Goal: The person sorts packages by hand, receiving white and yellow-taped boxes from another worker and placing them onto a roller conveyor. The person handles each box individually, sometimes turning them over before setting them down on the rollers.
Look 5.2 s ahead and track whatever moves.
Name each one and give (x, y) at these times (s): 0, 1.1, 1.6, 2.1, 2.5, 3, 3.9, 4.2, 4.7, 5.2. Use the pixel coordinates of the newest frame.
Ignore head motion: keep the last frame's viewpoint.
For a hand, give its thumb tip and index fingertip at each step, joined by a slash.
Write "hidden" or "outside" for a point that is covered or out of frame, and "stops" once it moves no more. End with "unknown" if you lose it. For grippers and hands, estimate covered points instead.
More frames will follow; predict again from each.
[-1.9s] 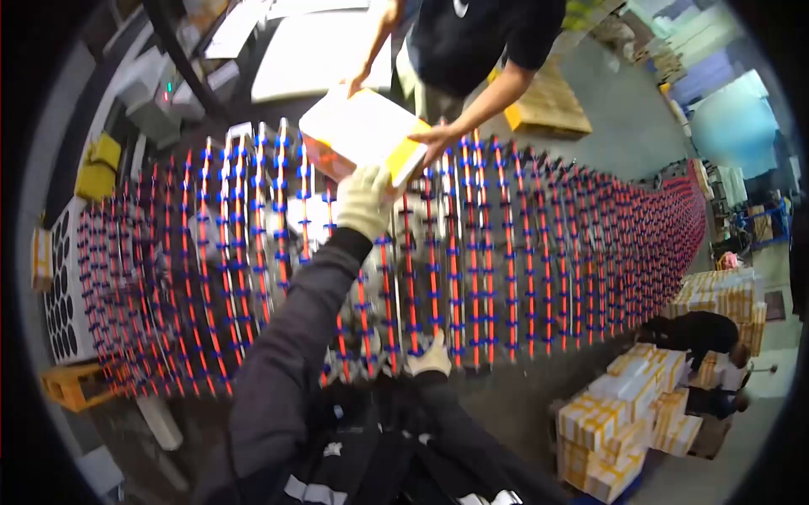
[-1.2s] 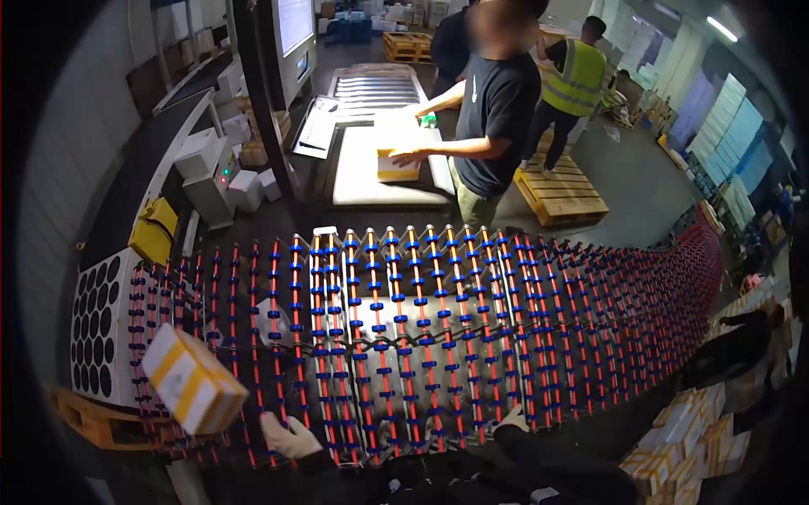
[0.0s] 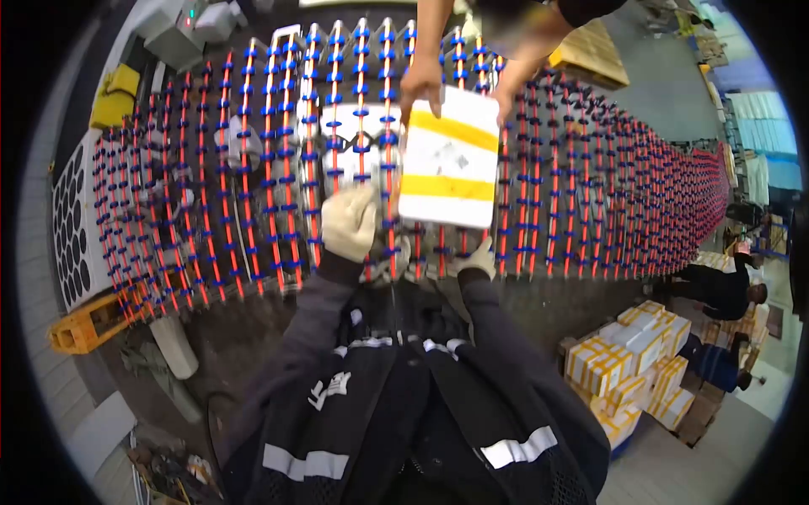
white foam box with yellow tape: (449, 158) outside outside outside outside outside outside hidden hidden hidden
white foam box with yellow tape: hidden hidden hidden hidden hidden hidden (166, 206) (245, 147) (406, 129) outside
left hand: (370, 207)/(370, 194) (322, 238)/(323, 229) (332, 239)/(333, 232) (323, 244)/(323, 238) (319, 255)/(293, 243) (313, 240)/(302, 234) (202, 236)/(191, 255) (246, 190)/(226, 202) (369, 157)/(344, 140) (239, 208)/(222, 209)

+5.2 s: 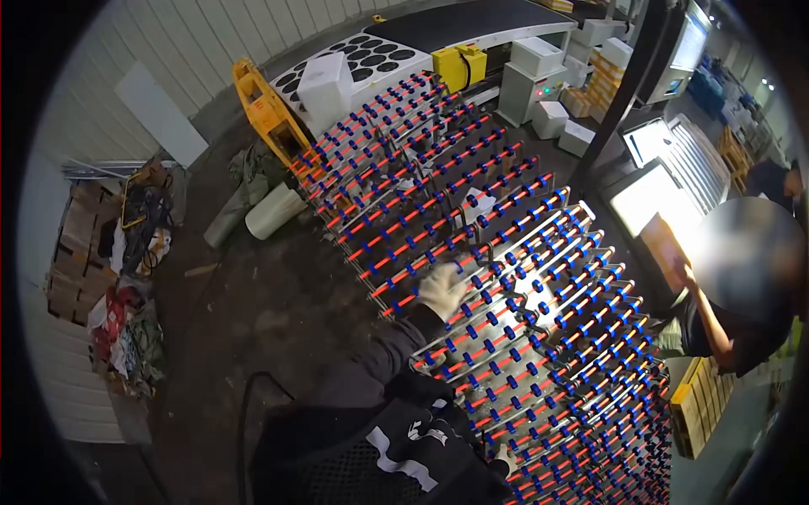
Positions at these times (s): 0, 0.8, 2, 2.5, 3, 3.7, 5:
plain white foam box: (325, 86) (402, 219) (680, 222) stops
white foam box with two yellow stripes: hidden hidden (364, 56) (401, 152) (493, 239) hidden hidden
left hand: (464, 284)/(457, 267) (380, 248)/(346, 235) (555, 357)/(564, 331) (379, 166)/(352, 173) (423, 242)/(419, 228) (524, 438)/(533, 430) (420, 254)/(403, 238)

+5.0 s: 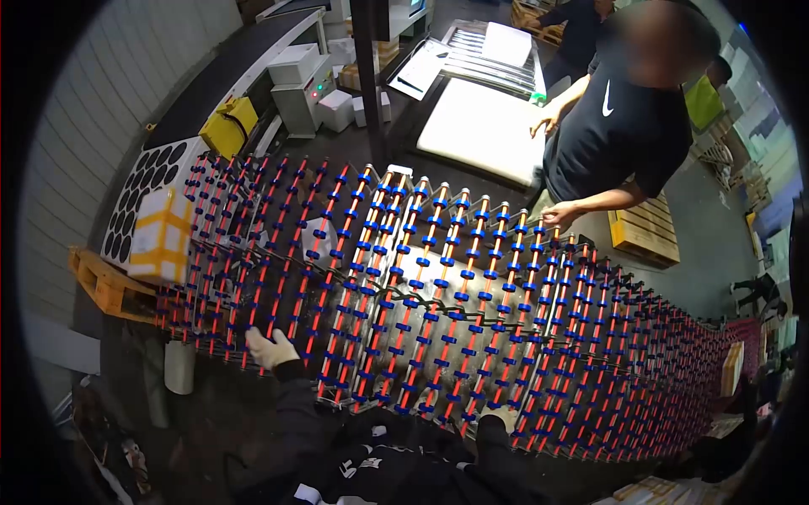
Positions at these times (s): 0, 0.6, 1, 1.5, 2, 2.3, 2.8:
white foam box with yellow tape: (162, 235) (309, 261) (357, 260) (517, 300) (554, 312) (573, 313) (687, 375)
left hand: (274, 331)/(253, 330) (288, 304)/(256, 300) (311, 290)/(291, 267) (476, 307)/(465, 270) (511, 318)/(501, 278) (532, 332)/(521, 289) (505, 404)/(509, 390)

